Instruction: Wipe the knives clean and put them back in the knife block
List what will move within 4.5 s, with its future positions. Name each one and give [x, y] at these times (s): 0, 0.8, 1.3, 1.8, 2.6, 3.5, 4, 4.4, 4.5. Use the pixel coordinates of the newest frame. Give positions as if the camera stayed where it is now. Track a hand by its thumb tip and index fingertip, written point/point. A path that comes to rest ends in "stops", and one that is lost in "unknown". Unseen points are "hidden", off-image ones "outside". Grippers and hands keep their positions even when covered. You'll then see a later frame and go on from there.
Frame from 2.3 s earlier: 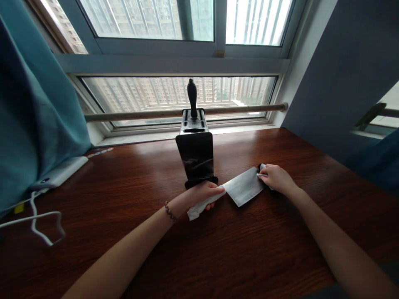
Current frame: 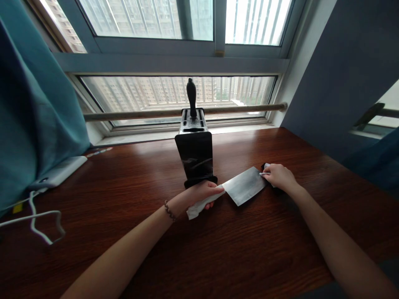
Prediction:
black and white wiping cloth: [268, 173] [266, 177] [265, 174] [244, 185] [278, 177] [272, 177] [265, 172] [263, 170] [260, 172]
right hand: [262, 174]/[263, 176] [260, 177]/[260, 177] [263, 177]/[262, 179] [243, 192]/[244, 195] [271, 174]/[272, 174] [268, 177]/[269, 177] [263, 174]/[264, 176] [259, 172]/[261, 174] [258, 174]/[259, 176]

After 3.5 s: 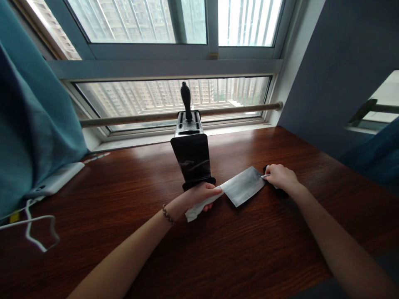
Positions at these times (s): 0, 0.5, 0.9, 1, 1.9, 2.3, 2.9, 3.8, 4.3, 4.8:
black and white wiping cloth: [270, 176] [263, 171] [260, 169] [258, 171] [264, 172] [260, 178] [262, 180] [269, 175] [267, 176] [270, 175]
right hand: [265, 177]/[267, 176] [260, 174]/[261, 175] [257, 171]/[258, 173] [255, 174]/[257, 176] [260, 173]/[261, 175] [255, 180]/[255, 181] [256, 182]/[257, 184] [262, 176]/[263, 178] [259, 179]/[260, 181] [266, 175]/[267, 175]

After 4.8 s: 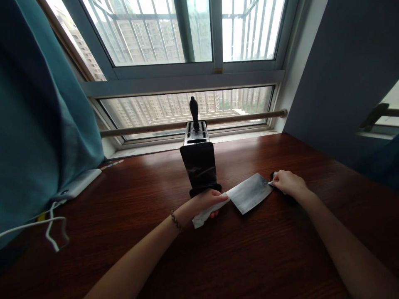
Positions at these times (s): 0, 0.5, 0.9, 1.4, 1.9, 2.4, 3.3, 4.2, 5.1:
steel cleaver with white-wrapped handle: [241, 196] [240, 197] [241, 196] [241, 196] [241, 196] [240, 197] [240, 196] [239, 198] [115, 33]
black and white wiping cloth: [277, 182] [262, 182] [275, 180] [275, 181] [272, 179] [272, 185] [271, 185] [266, 180] [286, 171]
left hand: [232, 197]/[223, 205] [231, 197]/[224, 205] [231, 197]/[223, 206] [230, 197]/[224, 205] [231, 197]/[224, 205] [229, 195]/[223, 205] [230, 196]/[224, 206] [230, 198]/[223, 206] [108, 87]/[47, 67]
right hand: [273, 182]/[275, 182] [260, 184]/[261, 186] [270, 180]/[271, 182] [270, 180]/[270, 181] [266, 179]/[267, 182] [267, 187]/[267, 189] [268, 191]/[267, 192] [264, 183]/[263, 184] [279, 164]/[280, 164]

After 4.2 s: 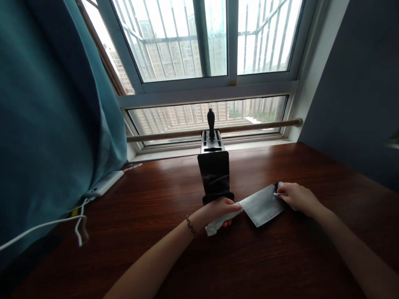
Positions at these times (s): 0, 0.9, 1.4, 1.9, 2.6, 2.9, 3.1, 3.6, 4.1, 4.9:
steel cleaver with white-wrapped handle: [253, 208] [156, 61] [164, 111] [167, 101] [166, 109] [169, 106] [169, 103] [192, 94] [199, 116] [204, 125]
black and white wiping cloth: [281, 191] [303, 183] [295, 184] [292, 186] [292, 185] [292, 185] [292, 185] [292, 185] [291, 185] [279, 192]
left hand: [244, 207]/[237, 215] [146, 103]/[106, 90] [159, 125]/[151, 108] [151, 104]/[157, 99] [150, 109]/[156, 107] [155, 105]/[159, 104] [158, 97]/[161, 98] [190, 78]/[193, 90] [198, 115]/[216, 119] [193, 151]/[188, 135]
right hand: [280, 194]/[278, 196] [295, 175]/[296, 175] [288, 179]/[287, 180] [285, 181]/[285, 182] [286, 182]/[285, 182] [286, 182]/[285, 182] [286, 181]/[285, 181] [286, 181]/[285, 182] [284, 181]/[283, 182] [280, 185]/[280, 185]

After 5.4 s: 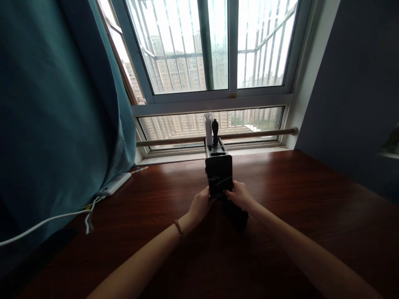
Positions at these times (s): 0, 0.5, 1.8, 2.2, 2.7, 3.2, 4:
steel cleaver with white-wrapped handle: [209, 134] [257, 132] [312, 126] stops
black and white wiping cloth: [234, 211] [284, 211] [240, 199] [236, 200] [235, 196] [281, 172] [282, 191]
black knife block with clear sides: [219, 171] [266, 170] [312, 167] stops
right hand: [226, 189]/[227, 190] [279, 190]/[279, 193] [252, 180]/[250, 185] [245, 198]/[251, 187] [255, 191]/[256, 186] [278, 162]/[278, 159] [264, 191]/[263, 183]

